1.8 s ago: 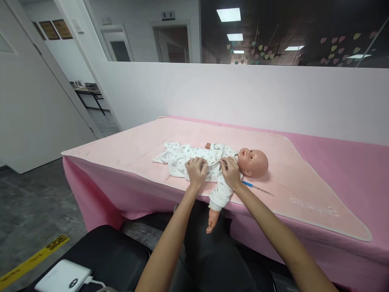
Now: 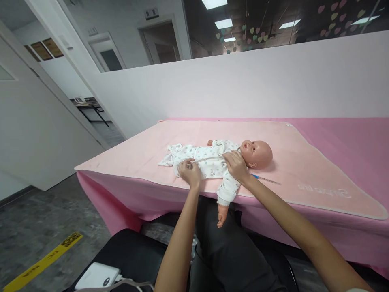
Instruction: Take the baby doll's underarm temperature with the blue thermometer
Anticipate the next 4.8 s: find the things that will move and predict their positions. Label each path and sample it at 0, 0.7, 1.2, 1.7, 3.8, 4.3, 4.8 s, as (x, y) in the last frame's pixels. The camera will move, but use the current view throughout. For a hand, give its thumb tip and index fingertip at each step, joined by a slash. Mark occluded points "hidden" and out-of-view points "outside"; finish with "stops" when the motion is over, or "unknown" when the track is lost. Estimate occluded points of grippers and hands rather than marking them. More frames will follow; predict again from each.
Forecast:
left hand: (194, 164)/(197, 161) (222, 148)/(219, 153) (218, 135)/(221, 134) (205, 149)/(210, 148) unknown
right hand: (227, 159)/(220, 157) (281, 180)/(277, 181) (234, 138)/(234, 143) (232, 146)/(233, 150) (264, 139)/(262, 144) stops

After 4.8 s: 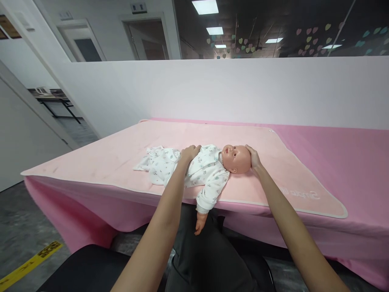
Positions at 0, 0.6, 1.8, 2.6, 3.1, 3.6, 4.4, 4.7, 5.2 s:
blue-tipped thermometer: hidden hidden hidden hidden hidden hidden (214, 144) (229, 118) (217, 122)
left hand: (200, 146)/(198, 150) (200, 146)/(198, 150) (200, 147)/(198, 150) (200, 146)/(198, 151) (199, 142)/(202, 138) (207, 146)/(209, 149) (203, 142)/(202, 151) (219, 153)/(216, 162) (219, 161)/(220, 161)
right hand: (247, 144)/(243, 147) (246, 145)/(241, 149) (252, 144)/(246, 147) (256, 143)/(249, 145) (246, 146)/(244, 150) (249, 147)/(247, 145) (223, 140)/(222, 145) (250, 113)/(244, 123) (237, 121)/(232, 118)

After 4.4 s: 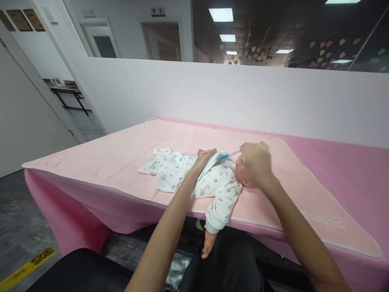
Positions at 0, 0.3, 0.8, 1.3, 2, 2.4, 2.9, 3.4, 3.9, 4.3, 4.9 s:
blue-tipped thermometer: (231, 154) (256, 129) (243, 132) (261, 200) (263, 202) stops
left hand: (216, 149)/(214, 158) (232, 162)/(228, 171) (232, 172)/(232, 171) (227, 158)/(226, 160) (226, 165)/(225, 161) (225, 166)/(228, 163) (226, 165)/(227, 165) (225, 164)/(226, 162) (225, 164)/(226, 162) (225, 165)/(225, 163) (214, 171)/(217, 166)
right hand: (240, 149)/(238, 154) (282, 126)/(270, 135) (265, 133)/(258, 129) (275, 203)/(268, 202) (229, 170)/(224, 166) (228, 168)/(224, 162) (227, 168)/(224, 164) (226, 170)/(225, 163) (228, 168)/(225, 165) (229, 170)/(223, 166) (229, 168)/(223, 162)

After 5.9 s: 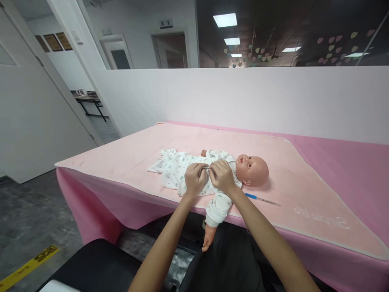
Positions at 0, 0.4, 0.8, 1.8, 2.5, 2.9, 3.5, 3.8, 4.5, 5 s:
left hand: (202, 169)/(208, 168) (207, 171)/(209, 167) (207, 171)/(207, 170) (207, 170)/(208, 171) (207, 171)/(208, 172) (206, 169)/(207, 172) (200, 176)/(206, 171) (194, 171)/(196, 169) stops
right hand: (211, 170)/(209, 171) (211, 170)/(209, 171) (212, 171)/(208, 173) (212, 170)/(208, 172) (210, 173)/(206, 174) (209, 172)/(206, 171) (210, 172)/(206, 172) (210, 172)/(206, 172) (201, 175)/(198, 173) (200, 176)/(200, 174)

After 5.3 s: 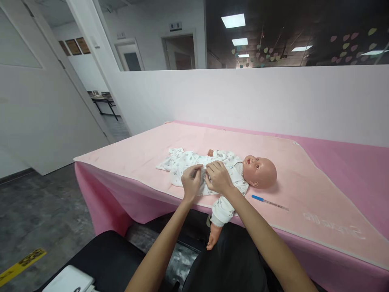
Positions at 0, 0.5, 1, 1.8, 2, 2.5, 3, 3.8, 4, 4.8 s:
right hand: (206, 175)/(205, 174) (207, 172)/(204, 174) (207, 173)/(200, 168) (205, 175)/(204, 177) stops

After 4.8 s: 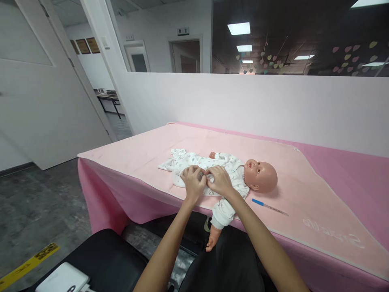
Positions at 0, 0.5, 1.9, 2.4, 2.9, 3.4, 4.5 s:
left hand: (203, 176)/(205, 175) (205, 176)/(207, 174) (207, 176)/(208, 174) (208, 177)/(208, 174) (208, 179)/(208, 175) (207, 179)/(207, 177) (205, 177)/(199, 183)

